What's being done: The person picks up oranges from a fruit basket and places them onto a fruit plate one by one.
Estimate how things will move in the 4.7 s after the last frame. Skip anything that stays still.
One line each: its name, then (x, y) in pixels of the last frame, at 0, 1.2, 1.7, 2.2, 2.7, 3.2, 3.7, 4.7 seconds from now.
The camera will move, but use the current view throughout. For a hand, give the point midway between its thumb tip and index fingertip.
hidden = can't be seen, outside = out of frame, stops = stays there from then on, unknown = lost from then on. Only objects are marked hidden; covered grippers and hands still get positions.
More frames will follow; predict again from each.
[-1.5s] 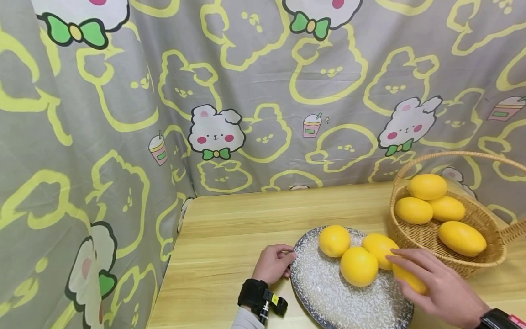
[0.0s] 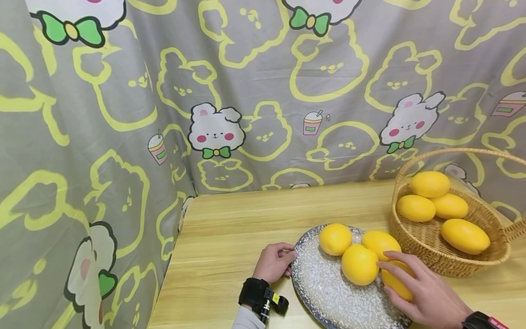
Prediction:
right hand: (386, 279) (384, 283) (383, 281) (383, 282) (384, 282) (385, 283) (388, 281) (402, 270)

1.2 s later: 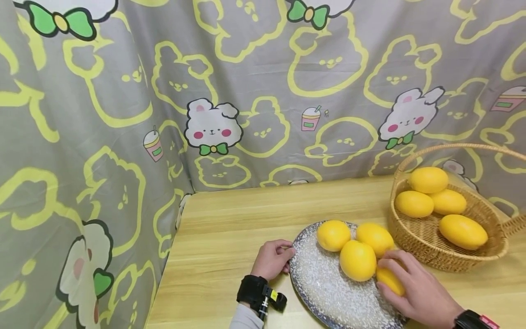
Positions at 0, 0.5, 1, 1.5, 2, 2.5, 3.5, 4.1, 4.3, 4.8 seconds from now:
right hand: (382, 279) (381, 277) (382, 278) (382, 279) (383, 279) (386, 278) (400, 267) (415, 255) (421, 249) (431, 243)

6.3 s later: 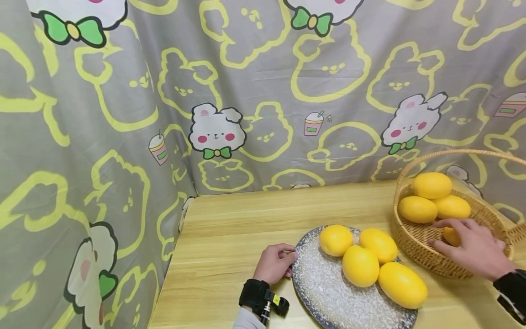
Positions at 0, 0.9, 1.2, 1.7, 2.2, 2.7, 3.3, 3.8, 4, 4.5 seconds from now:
oval orange: (465, 238) (463, 234) (462, 233) (456, 234) (447, 237) stops

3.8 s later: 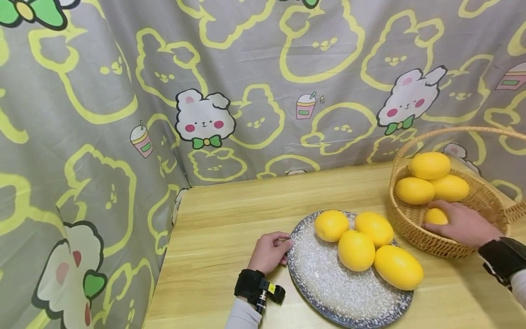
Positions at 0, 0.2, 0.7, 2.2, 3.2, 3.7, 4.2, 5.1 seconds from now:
oval orange: (444, 220) (444, 220) (443, 220) (446, 220) (448, 216) (450, 206) (441, 197) (385, 216)
right hand: (434, 214) (433, 214) (433, 215) (435, 214) (438, 211) (442, 199) (430, 188) (373, 212)

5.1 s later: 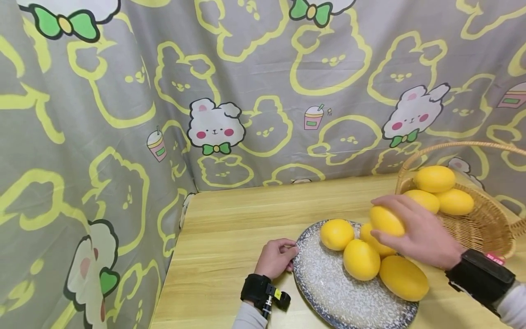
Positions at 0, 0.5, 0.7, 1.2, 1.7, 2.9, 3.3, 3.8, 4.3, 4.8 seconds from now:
oval orange: (390, 224) (375, 238) (368, 242) (355, 248) (352, 251) (348, 258) (340, 259) (329, 260) (327, 259) (323, 257)
right hand: (379, 220) (364, 235) (358, 238) (347, 245) (343, 250) (337, 259) (330, 262) (320, 266) (319, 265) (316, 264)

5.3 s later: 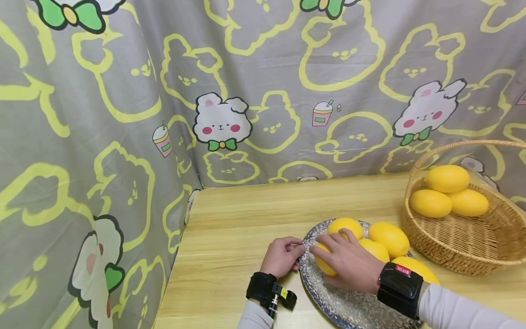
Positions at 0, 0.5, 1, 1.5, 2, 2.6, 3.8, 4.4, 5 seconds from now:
right hand: (322, 267) (322, 267) (322, 270) (323, 272) (331, 266) (360, 250) (403, 236) (404, 226) (413, 217)

